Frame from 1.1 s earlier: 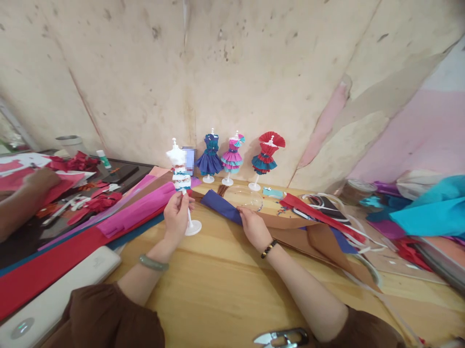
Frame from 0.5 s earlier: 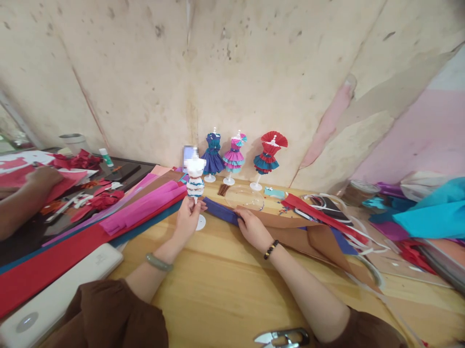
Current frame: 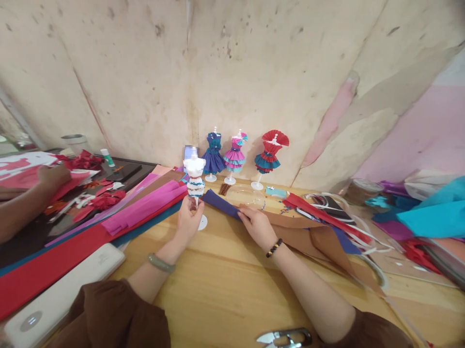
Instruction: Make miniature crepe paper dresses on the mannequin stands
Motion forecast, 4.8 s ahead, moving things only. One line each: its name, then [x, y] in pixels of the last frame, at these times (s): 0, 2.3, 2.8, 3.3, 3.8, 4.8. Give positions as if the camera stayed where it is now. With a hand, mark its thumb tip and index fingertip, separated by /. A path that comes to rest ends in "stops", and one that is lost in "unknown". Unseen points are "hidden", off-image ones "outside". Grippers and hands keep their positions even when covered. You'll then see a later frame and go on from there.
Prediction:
dark blue crepe paper sheet: [265, 223] [355, 150] [311, 260] [290, 267] [265, 268] [265, 268]
right hand: [241, 213]/[235, 214] [367, 121]/[347, 114] [260, 245]/[249, 235] [278, 280]/[267, 251] [310, 290]/[299, 285] [331, 271]/[320, 258]

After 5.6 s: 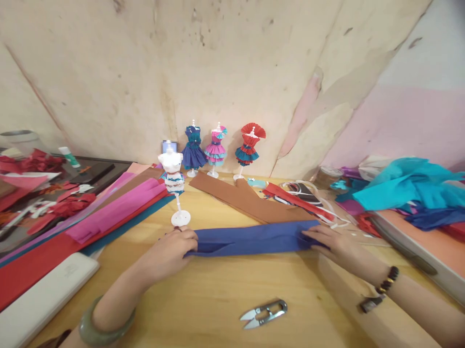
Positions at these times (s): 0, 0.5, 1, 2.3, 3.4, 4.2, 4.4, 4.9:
dark blue crepe paper sheet: [251, 239] [253, 258] [248, 267] [245, 252] [244, 245] [242, 248] [237, 248] [232, 248]
left hand: [189, 250]/[192, 256] [184, 283]/[188, 283] [204, 250]/[206, 241] [216, 277]/[216, 283] [199, 255]/[185, 262] [189, 259]/[183, 259] [189, 259]/[177, 261] [184, 260]/[174, 259]

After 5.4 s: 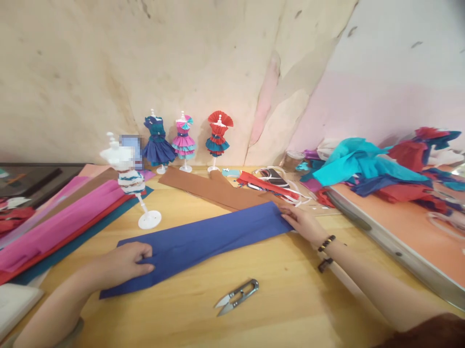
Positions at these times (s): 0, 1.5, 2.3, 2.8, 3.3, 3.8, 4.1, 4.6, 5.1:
left hand: [152, 266]/[142, 265] [148, 265]/[140, 268] [144, 266]/[134, 270] [142, 266]/[132, 272] [141, 265]/[132, 270] [131, 270]/[124, 268] [129, 248]/[133, 245] [207, 282]/[212, 252] [208, 281]/[211, 252]
right hand: [284, 214]/[280, 208] [260, 256]/[246, 238] [252, 232]/[249, 231] [250, 229]/[252, 233] [252, 230]/[249, 229] [256, 263]/[244, 248] [256, 263]/[244, 249] [256, 263]/[244, 249] [221, 225]/[218, 223]

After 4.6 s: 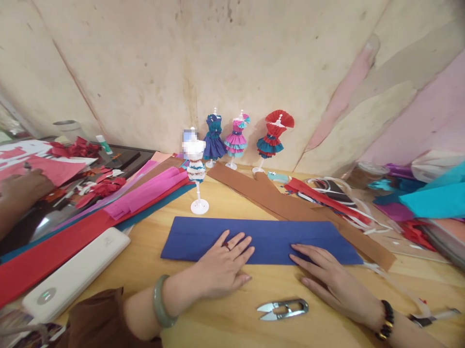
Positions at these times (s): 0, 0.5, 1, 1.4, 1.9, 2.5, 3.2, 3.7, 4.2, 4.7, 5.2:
mannequin stand with white ruffled dress: [196, 169] [196, 169] [196, 169] [197, 171] [217, 160] stops
dark blue crepe paper sheet: [254, 241] [253, 242] [232, 241] [226, 240] [222, 233] [229, 232] [189, 208] [194, 208] [196, 204] [196, 207] [194, 208]
left hand: [251, 277]/[255, 250] [252, 277]/[255, 250] [249, 263]/[234, 254] [233, 254]/[230, 258] [229, 245]/[230, 247] [231, 245]/[233, 243] [211, 219]/[199, 212] [214, 217]/[204, 203] [228, 234]/[217, 208] [230, 239]/[218, 210] [249, 234]/[251, 219]
right hand: [303, 278]/[290, 259] [265, 226]/[261, 224] [246, 226]/[245, 228] [203, 203]/[201, 197] [218, 191]/[217, 191] [211, 213]/[210, 212] [176, 184]/[173, 180] [234, 240]/[225, 222] [245, 279]/[235, 246] [250, 282]/[240, 252] [266, 273]/[254, 255]

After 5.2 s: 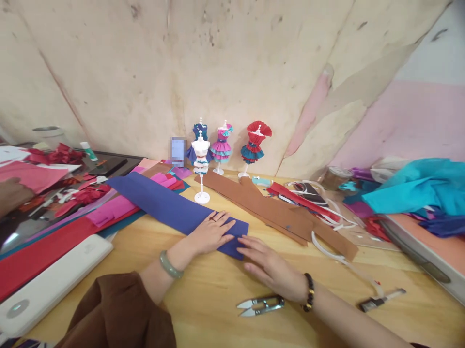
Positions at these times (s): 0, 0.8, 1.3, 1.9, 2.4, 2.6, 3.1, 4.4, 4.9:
dark blue crepe paper sheet: [180, 212] [167, 214] stops
metal thread snips: [262, 305] [258, 273] [259, 240] [258, 249] [254, 252] [252, 253] stops
left hand: [233, 235]/[236, 221] [236, 234]/[236, 226] [234, 230]/[233, 232] stops
right hand: [246, 269]/[236, 254] [264, 267]/[261, 278] [261, 232]/[259, 241] [254, 250]/[257, 252] [247, 254]/[253, 253] [246, 255]/[251, 254] [246, 255]/[251, 255] [239, 253]/[245, 253] [240, 253]/[248, 255]

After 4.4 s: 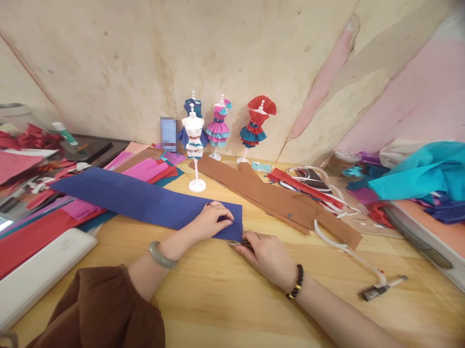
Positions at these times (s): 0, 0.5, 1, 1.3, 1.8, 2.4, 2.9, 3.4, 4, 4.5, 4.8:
dark blue crepe paper sheet: [153, 204] [154, 204] [151, 212] [155, 215] stops
metal thread snips: [245, 244] [247, 243] [254, 241] [259, 240] [258, 238] [256, 238] [254, 237] [255, 237] [252, 237] [260, 248] [263, 241]
left hand: [230, 222]/[232, 224] [231, 221]/[233, 223] [238, 219]/[239, 220] [244, 218]/[246, 219] [240, 218]/[246, 211] [240, 218]/[246, 211] [241, 218]/[247, 212] [241, 219]/[247, 212] [241, 218]/[247, 212] [240, 218]/[247, 210] [238, 216]/[247, 205]
right hand: [237, 245]/[243, 244] [238, 245]/[246, 246] [246, 241]/[256, 238] [251, 241]/[261, 238] [249, 239]/[259, 237] [248, 238]/[259, 239] [245, 239]/[258, 241] [246, 239]/[258, 242] [243, 239]/[254, 242] [250, 258]/[250, 235] [257, 241]/[250, 230]

